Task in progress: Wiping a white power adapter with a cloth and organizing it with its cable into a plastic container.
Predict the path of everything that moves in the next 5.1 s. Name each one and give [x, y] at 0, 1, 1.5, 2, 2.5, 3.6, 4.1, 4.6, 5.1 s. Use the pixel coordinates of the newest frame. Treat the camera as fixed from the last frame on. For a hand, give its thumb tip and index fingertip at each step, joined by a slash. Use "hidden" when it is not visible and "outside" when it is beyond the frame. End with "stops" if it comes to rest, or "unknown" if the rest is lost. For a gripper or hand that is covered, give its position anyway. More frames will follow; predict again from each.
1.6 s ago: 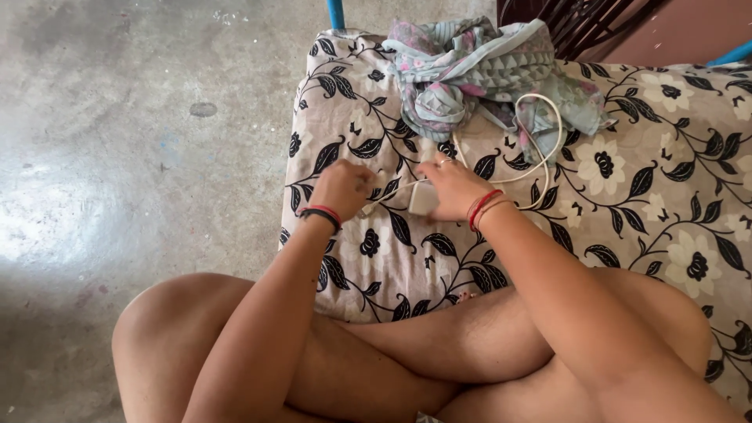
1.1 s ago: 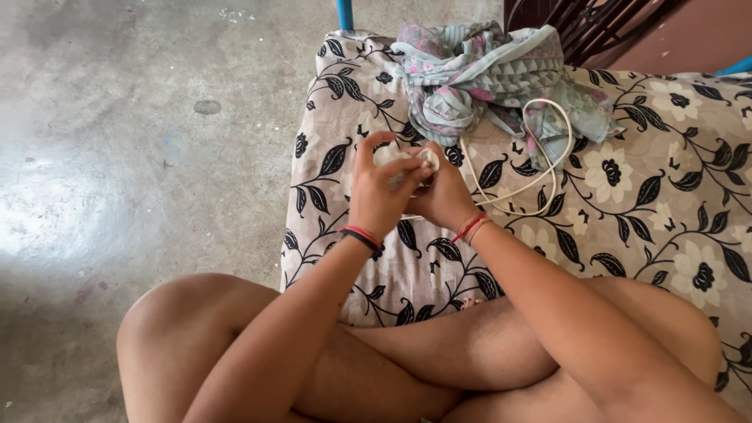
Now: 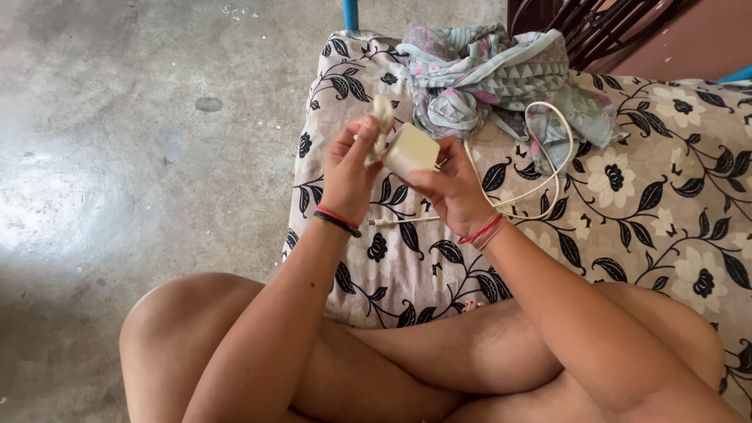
white power adapter: [412, 152] [415, 176] [424, 173] [433, 136] [432, 156] [432, 166] [451, 145] [452, 166] [453, 188]
white charging cable: [556, 176] [556, 176] [556, 176] [556, 176] [556, 176] [556, 176] [556, 176] [556, 187] [430, 197]
small white wiping cloth: [381, 127] [393, 135] [398, 141] [439, 161] [403, 134] [420, 140] hidden hidden hidden
left hand: [366, 126]/[373, 128] [394, 134]/[392, 127] [395, 138]/[395, 131] [432, 160]/[435, 153] [401, 122]/[398, 120] [422, 141]/[396, 124] [408, 163]/[393, 150] [389, 177]/[389, 166] [416, 206]/[421, 174]
right hand: [416, 174]/[429, 143] [436, 146]/[402, 160] [449, 135]/[408, 155] [497, 123]/[412, 142] [474, 126]/[424, 132] [399, 190]/[434, 129] [432, 166]/[447, 126] [480, 212]/[491, 206] [444, 197]/[445, 184]

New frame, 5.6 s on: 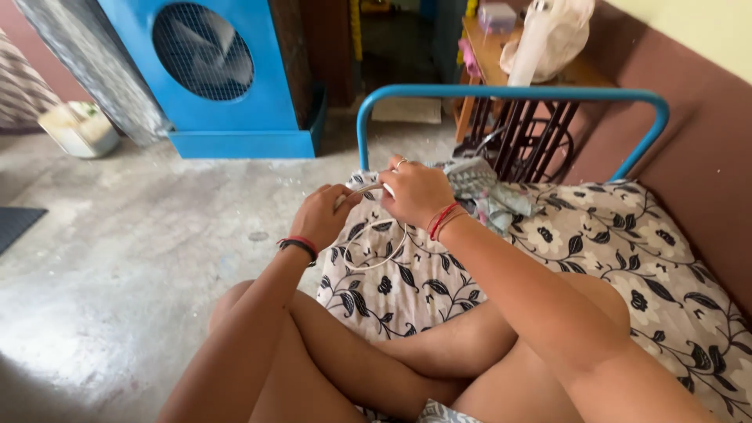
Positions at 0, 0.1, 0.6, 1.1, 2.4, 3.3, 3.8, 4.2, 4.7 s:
white power adapter: [388, 189] [377, 186] [355, 137] [369, 113] [355, 17] [467, 21] [501, 50] stops
white charging cable: [378, 229] [374, 238] [315, 167] [311, 130] outside outside [495, 5] [510, 9] outside
small white wiping cloth: hidden hidden [276, 179] [311, 142] [324, 36] [440, 24] [473, 35] [500, 22] [499, 21]
left hand: [358, 198]/[352, 199] [342, 193]/[337, 194] [293, 142]/[303, 149] [317, 87]/[324, 103] outside/[335, 1] [455, 1]/[455, 8] [495, 15]/[492, 22] [521, 5]/[519, 11] [522, 48]/[522, 59]
right hand: [388, 192]/[386, 187] [375, 187]/[374, 182] [339, 117]/[340, 110] [383, 71]/[362, 89] [366, 12]/[359, 24] [463, 22]/[481, 32] [491, 60]/[510, 53] [524, 10]/[513, 21] outside

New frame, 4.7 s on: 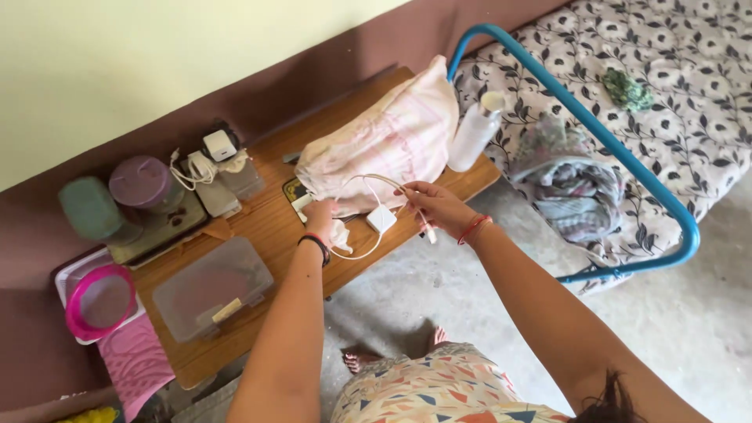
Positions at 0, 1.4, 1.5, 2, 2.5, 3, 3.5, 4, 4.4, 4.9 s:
white charging cable: [376, 182] [584, 248] [574, 236] [608, 241] [606, 306] [617, 191] [625, 135] [656, 117] [597, 131] [522, 182]
left hand: [334, 200]/[329, 202] [551, 258]/[544, 257] [542, 262]/[537, 261] [594, 264]/[600, 258] [663, 263]/[647, 246] [621, 161]/[612, 160] [633, 111]/[629, 115] [609, 151]/[600, 154] [608, 127]/[599, 124] [505, 164]/[511, 177]
right hand: [408, 195]/[397, 198] [667, 221]/[669, 201] [640, 210]/[638, 193] [599, 226]/[586, 219] [657, 236]/[648, 274] [645, 169]/[622, 181] [656, 117]/[644, 126] [717, 70]/[711, 66] [597, 127]/[585, 153] [527, 147]/[534, 164]

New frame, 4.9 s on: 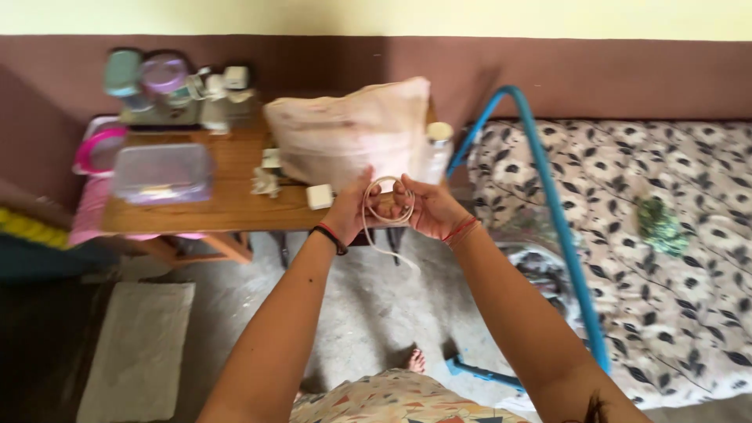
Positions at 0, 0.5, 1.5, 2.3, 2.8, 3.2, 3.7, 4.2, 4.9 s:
white charging cable: [389, 201] [249, 213] [255, 143] [248, 53] [259, 68] [251, 109] [270, 182] [284, 208] [277, 198]
left hand: [380, 176]/[386, 194] [251, 185]/[258, 189] [244, 140]/[244, 144] [253, 86]/[255, 85] [249, 96]/[260, 96] [260, 92]/[274, 99] [277, 164]/[287, 174] [287, 179]/[290, 189] [273, 183]/[284, 184]
right hand: [408, 172]/[402, 189] [268, 181]/[258, 195] [272, 112]/[274, 130] [276, 25]/[268, 35] [253, 82]/[262, 90] [281, 91]/[281, 113] [295, 164]/[287, 177] [301, 198]/[305, 197] [299, 205]/[332, 185]

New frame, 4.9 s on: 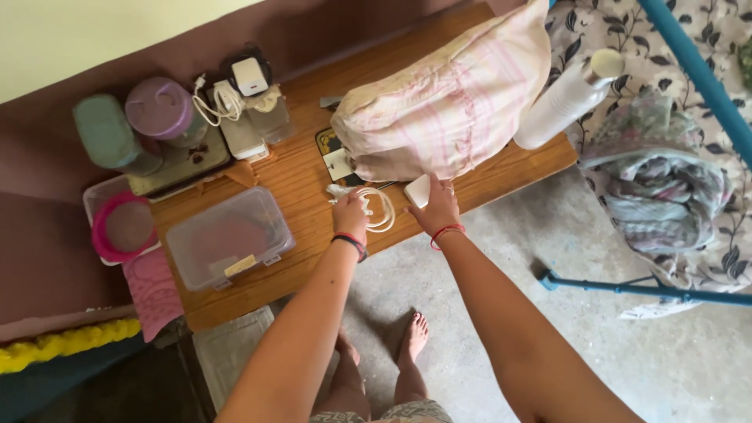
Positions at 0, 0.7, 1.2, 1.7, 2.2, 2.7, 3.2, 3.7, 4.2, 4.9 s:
white power adapter: [418, 190] [313, 127] [285, 112] [266, 106] stops
white charging cable: [375, 210] [291, 132] [296, 123] [271, 119] stops
small white wiping cloth: [337, 192] [337, 192] [337, 192] [337, 192] [337, 192] [337, 192] [349, 194] [322, 180] [302, 172] [298, 230]
translucent lidded plastic box: [229, 239] [229, 239] [229, 239] [229, 239] [229, 239] [229, 239] [229, 239] [229, 239] [229, 239] [245, 240]
left hand: [356, 192]/[366, 188] [273, 124]/[275, 112] [283, 122]/[280, 124] [253, 106]/[256, 108] [245, 118]/[251, 119] [299, 154]/[303, 162] [326, 189]/[327, 187] [333, 197]/[316, 174] [295, 171]/[288, 153] [250, 280]/[256, 203]
right hand: [406, 209]/[433, 171] [313, 139]/[321, 119] [288, 130]/[285, 96] [275, 122]/[264, 90] [266, 126]/[267, 82] [340, 153]/[340, 148] [355, 191]/[357, 182] [318, 172]/[320, 165] [312, 162]/[312, 160] [297, 224]/[307, 219]

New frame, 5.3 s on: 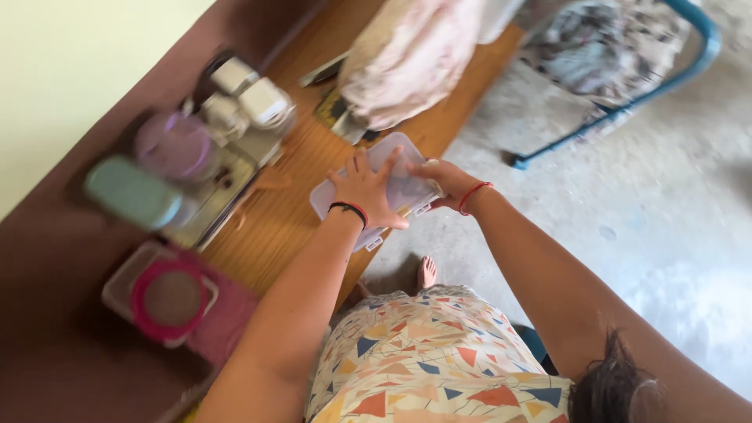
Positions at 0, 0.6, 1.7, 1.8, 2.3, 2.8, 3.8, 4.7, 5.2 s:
small white wiping cloth: [418, 179] [433, 191] hidden hidden hidden hidden [428, 196] [292, 190] [315, 175]
translucent lidded plastic box: [376, 190] [379, 189] [328, 197] [325, 193] [328, 197] [330, 197] [366, 162] [345, 189] [341, 193]
left hand: [401, 229]/[396, 146] [409, 228]/[418, 149] [337, 252]/[335, 179] [340, 249]/[334, 176] [335, 247]/[315, 180] [339, 251]/[314, 183] [327, 162]/[300, 164] [290, 206]/[283, 191] [299, 208]/[278, 197]
right hand: [409, 165]/[403, 171] [427, 173]/[417, 184] [367, 202]/[369, 197] [368, 201]/[371, 200] [372, 205]/[364, 194] [378, 217]/[365, 195] [406, 165]/[420, 158] [316, 208]/[289, 201] [338, 182]/[312, 179]

